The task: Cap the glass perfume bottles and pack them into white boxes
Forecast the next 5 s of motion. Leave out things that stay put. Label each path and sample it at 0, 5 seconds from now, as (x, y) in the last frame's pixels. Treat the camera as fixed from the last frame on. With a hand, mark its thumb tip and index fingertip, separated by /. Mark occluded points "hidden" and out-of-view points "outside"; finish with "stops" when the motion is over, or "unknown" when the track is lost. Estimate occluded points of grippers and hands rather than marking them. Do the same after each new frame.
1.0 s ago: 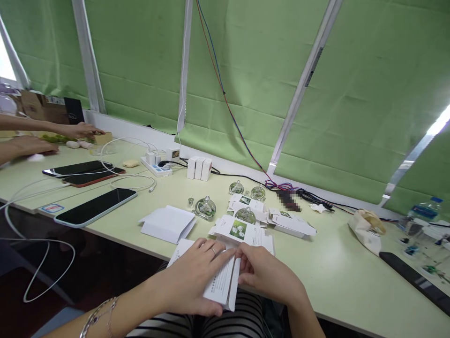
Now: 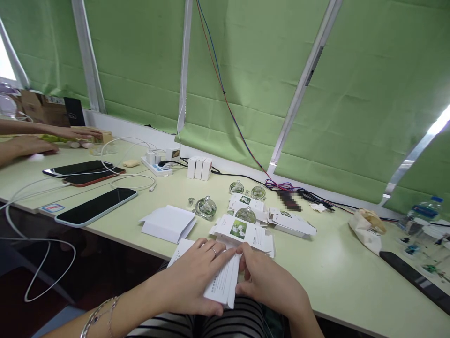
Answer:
white printed perfume box with green picture: (209, 274) (155, 196)
plain white cardboard box liner: (169, 223) (181, 256)
left hand: (224, 317)/(239, 252) (168, 287)/(190, 240)

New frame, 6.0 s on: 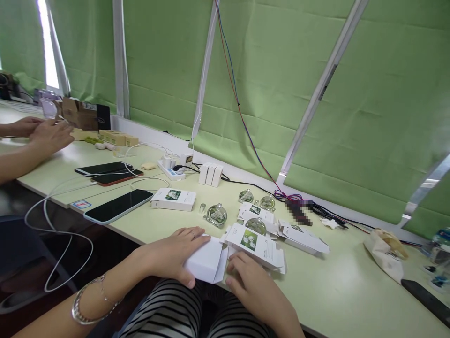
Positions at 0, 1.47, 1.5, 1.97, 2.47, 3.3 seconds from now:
white printed perfume box with green picture: (174, 199) (174, 199) (174, 199) (174, 199) (165, 200) (213, 236)
plain white cardboard box liner: (206, 258) (209, 268) (208, 268) (202, 266) (186, 259) (183, 253)
left hand: (190, 286)/(209, 239) (196, 297)/(213, 251) (196, 297)/(213, 251) (210, 310)/(228, 269) (198, 298)/(220, 252) (197, 285)/(210, 255)
right hand: (232, 280)/(228, 278) (229, 281)/(227, 277) (229, 280)/(227, 275) (227, 275)/(229, 282) (166, 217)/(171, 195) (216, 268)/(223, 214)

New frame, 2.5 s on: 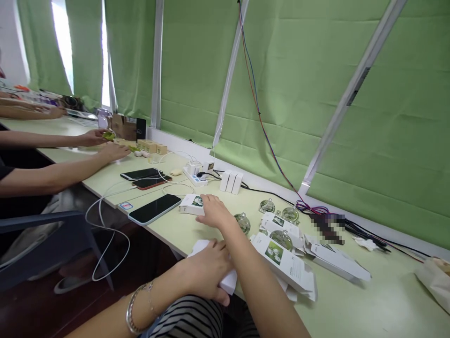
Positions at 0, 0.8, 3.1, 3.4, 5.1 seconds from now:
white printed perfume box with green picture: (195, 205) (245, 246) (270, 288) (262, 275) (259, 276)
plain white cardboard box liner: (214, 266) (211, 258) (258, 253) (246, 223) (227, 299)
left hand: (227, 309)/(246, 262) (225, 294)/(237, 264) (255, 289)/(280, 270) (272, 220)/(277, 213) (242, 241)/(241, 242)
right hand: (196, 221)/(199, 200) (248, 279)/(253, 223) (245, 304)/(276, 265) (247, 303)/(276, 262) (246, 299)/(276, 264)

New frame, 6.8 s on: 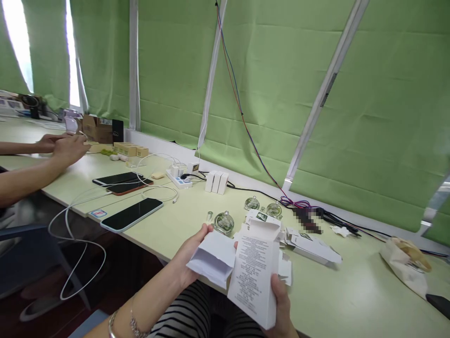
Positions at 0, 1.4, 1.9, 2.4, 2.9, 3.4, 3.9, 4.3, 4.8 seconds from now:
white printed perfume box with green picture: (255, 274) (260, 269) (258, 273) (242, 273) (240, 282) (239, 289) (237, 285) (236, 288) (242, 275)
plain white cardboard box liner: (212, 259) (221, 247) (217, 246) (213, 246) (233, 233) (236, 242) (239, 252) (243, 263) (241, 258)
left hand: (212, 226)/(215, 231) (239, 289)/(247, 250) unknown
right hand: (277, 271)/(247, 250) (282, 260)/(248, 259) (273, 270)/(252, 250) (228, 300)/(249, 242) (228, 299)/(248, 243) (227, 298)/(250, 246) (226, 301)/(250, 242) (227, 301)/(247, 244) (226, 298)/(253, 242)

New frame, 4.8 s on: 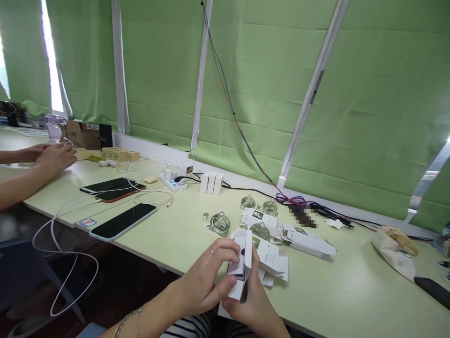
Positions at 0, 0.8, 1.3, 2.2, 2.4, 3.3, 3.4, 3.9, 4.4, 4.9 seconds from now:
white printed perfume box with green picture: (238, 275) (240, 274) (238, 274) (222, 258) (186, 234) (158, 229) stops
plain white cardboard box liner: (238, 258) (237, 261) (237, 261) (222, 244) (190, 224) hidden hidden hidden hidden hidden
round glass perfume bottle: (219, 223) (219, 223) (219, 223) (219, 223) (219, 223) (219, 223) (217, 224) (209, 252) (220, 264) (218, 266)
left hand: (233, 280)/(241, 268) (238, 301)/(249, 276) (228, 305)/(239, 266) (220, 273)/(218, 237) (186, 244)/(195, 208) (216, 226)/(220, 211) (219, 227)/(224, 215) (216, 256)/(222, 243) (207, 222)/(212, 225) (210, 237)/(212, 238)
right hand: (224, 300)/(249, 242) (223, 298)/(250, 243) (220, 306)/(245, 242) (228, 302)/(235, 246) (226, 299)/(231, 252) (219, 297)/(214, 290) (218, 295)/(214, 289) (230, 277)/(232, 255) stops

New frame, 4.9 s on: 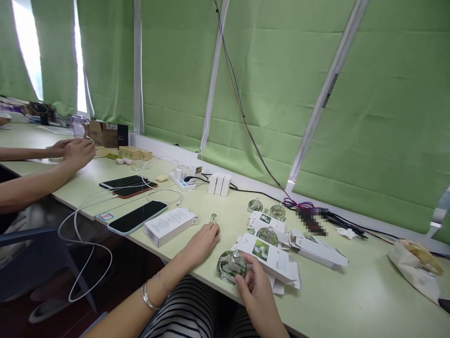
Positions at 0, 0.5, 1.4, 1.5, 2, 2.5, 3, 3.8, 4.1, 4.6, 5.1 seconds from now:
round glass perfume bottle: (232, 267) (232, 266) (231, 265) (231, 264) (233, 265) (229, 267) (229, 262) (218, 262) (216, 262) (212, 262) (217, 264)
small silver spray nozzle: (213, 224) (231, 242) (233, 242) (233, 241) (237, 256) (240, 261) (248, 253) (243, 250) (238, 248) (237, 246) hidden
left hand: (218, 237)/(220, 237) (231, 244)/(231, 244) (231, 240)/(236, 239) (231, 239)/(237, 237) (237, 255)/(243, 242) (237, 254)/(242, 237) (238, 259)/(241, 242) (241, 262)/(242, 252) (241, 262)/(243, 252) (238, 262)/(242, 235) (239, 263)/(245, 234)
right hand: (238, 274)/(238, 256) (238, 274)/(238, 256) (239, 274)/(240, 262) (240, 272)/(241, 267) (246, 275)/(246, 261) (241, 263)/(236, 257) (251, 255)/(247, 255) (245, 252)/(244, 253) (240, 250)/(238, 250) (240, 250)/(237, 250) (247, 256)/(237, 245)

